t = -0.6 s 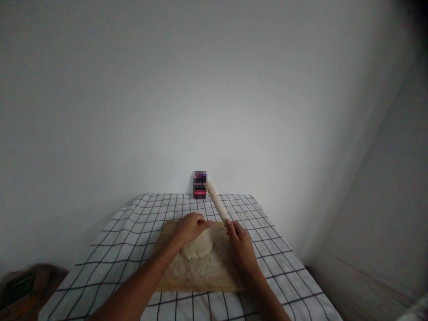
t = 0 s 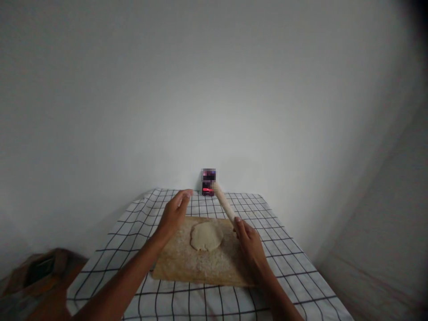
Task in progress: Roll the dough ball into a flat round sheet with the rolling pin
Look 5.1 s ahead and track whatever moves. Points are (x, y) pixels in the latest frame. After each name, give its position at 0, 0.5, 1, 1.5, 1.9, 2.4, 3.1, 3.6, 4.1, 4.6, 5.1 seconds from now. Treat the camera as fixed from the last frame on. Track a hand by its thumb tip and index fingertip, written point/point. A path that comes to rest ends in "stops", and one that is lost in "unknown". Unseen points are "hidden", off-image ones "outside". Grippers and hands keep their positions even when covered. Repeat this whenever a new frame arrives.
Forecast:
wooden rolling pin: (228, 210) (210, 237) (216, 228) (213, 239) (214, 236) (215, 230) (215, 236) (215, 247) (215, 232) (213, 250) (212, 239)
left hand: (190, 193)/(195, 193) (201, 226)/(205, 218) (203, 213)/(203, 206) (204, 231)/(206, 218) (205, 227)/(205, 218) (206, 219)/(205, 214) (207, 227)/(208, 219) (206, 246)/(205, 231) (206, 220)/(202, 214) (203, 249)/(202, 233) (203, 226)/(202, 220)
right hand: (238, 219)/(232, 233) (221, 232)/(227, 242) (224, 211)/(224, 216) (226, 231)/(222, 233) (225, 226)/(221, 223) (223, 213)/(223, 219) (225, 222)/(222, 220) (228, 241)/(224, 234) (221, 213)/(221, 218) (226, 246)/(222, 236) (223, 224)/(221, 227)

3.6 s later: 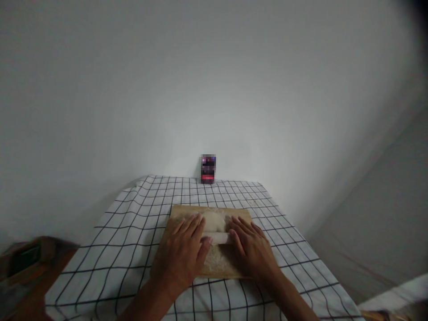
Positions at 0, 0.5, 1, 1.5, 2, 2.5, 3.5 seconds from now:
wooden rolling pin: (218, 238) (216, 221) (216, 242) (214, 229) (216, 226) (217, 232) (213, 224)
left hand: (209, 238)/(207, 222) (206, 209)/(202, 203) (206, 242)/(204, 224) (204, 217)/(202, 209) (206, 220)/(201, 209) (207, 228)/(204, 215) (204, 215)/(201, 212)
right hand: (232, 231)/(226, 223) (223, 202)/(221, 207) (230, 237)/(225, 226) (226, 214)/(222, 216) (218, 205)/(216, 206) (225, 217)/(219, 213) (217, 199)/(215, 205)

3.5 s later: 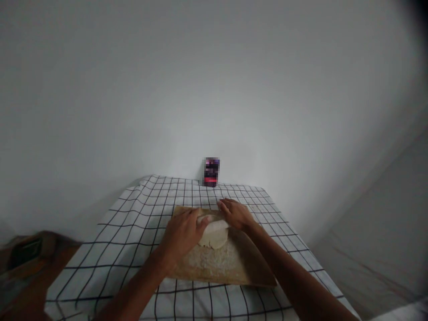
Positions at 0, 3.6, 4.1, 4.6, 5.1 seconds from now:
flattened round of dough: (213, 235) (207, 234) stops
right hand: (219, 202)/(217, 207) (221, 226)/(215, 223) (212, 240)/(211, 228) (217, 217)/(221, 216) (218, 223)/(216, 227)

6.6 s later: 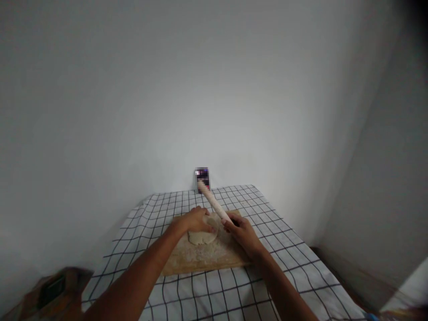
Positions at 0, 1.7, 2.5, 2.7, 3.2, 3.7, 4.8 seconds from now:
wooden rolling pin: (218, 209) (215, 207) (216, 223) (215, 222) (216, 226) (214, 234) (213, 223)
flattened round of dough: (203, 233) (205, 230) (211, 233) (211, 235) (211, 234) (210, 229) (210, 235)
left hand: (214, 232)/(210, 218) (185, 200)/(191, 200) (199, 214)/(202, 209) (199, 211)/(201, 210) (199, 215)/(202, 212) (196, 226)/(202, 219) unknown
right hand: (222, 219)/(220, 221) (218, 215)/(224, 227) (223, 206)/(227, 214) (220, 203)/(223, 209) (226, 212)/(225, 216) (228, 230)/(227, 230) (219, 205)/(222, 207)

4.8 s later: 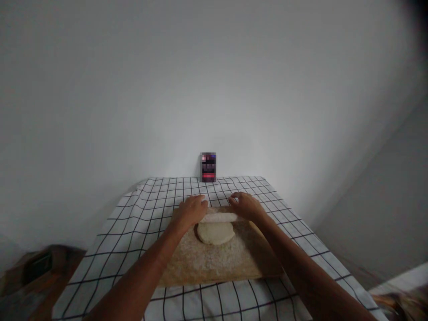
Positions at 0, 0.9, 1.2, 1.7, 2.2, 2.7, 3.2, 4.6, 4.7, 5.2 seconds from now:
wooden rolling pin: (219, 218) (221, 229) (219, 218) (222, 226) (219, 227) (208, 215) (210, 216) stops
right hand: (229, 198)/(230, 199) (233, 216)/(229, 216) (224, 195)/(227, 199) (237, 219)/(232, 217) (226, 206)/(223, 208) (211, 190)/(214, 198) (216, 194)/(218, 199) (223, 197)/(223, 203) stops

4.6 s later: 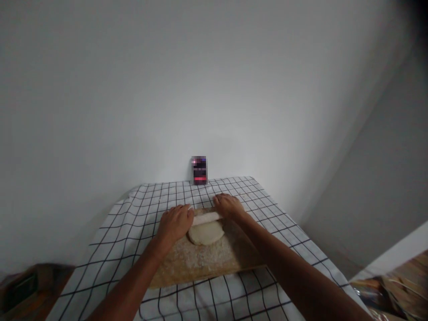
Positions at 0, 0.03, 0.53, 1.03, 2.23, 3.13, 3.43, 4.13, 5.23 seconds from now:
wooden rolling pin: (205, 218) (205, 218) (205, 217) (209, 224) (207, 217) (206, 212) (207, 212) (211, 229) (217, 236)
left hand: (189, 210)/(190, 211) (189, 209)/(190, 210) (190, 209)/(190, 210) (198, 223)/(198, 213) (193, 211)/(196, 206) (193, 203)/(195, 204) (191, 207)/(194, 204) (200, 237)/(201, 229) (203, 234)/(203, 221)
right hand: (214, 198)/(215, 204) (214, 197)/(215, 203) (215, 197)/(216, 204) (222, 213)/(218, 210) (217, 203)/(216, 205) (214, 193)/(213, 197) (215, 196)/(215, 201) (227, 223)/(224, 219) (231, 224)/(225, 222)

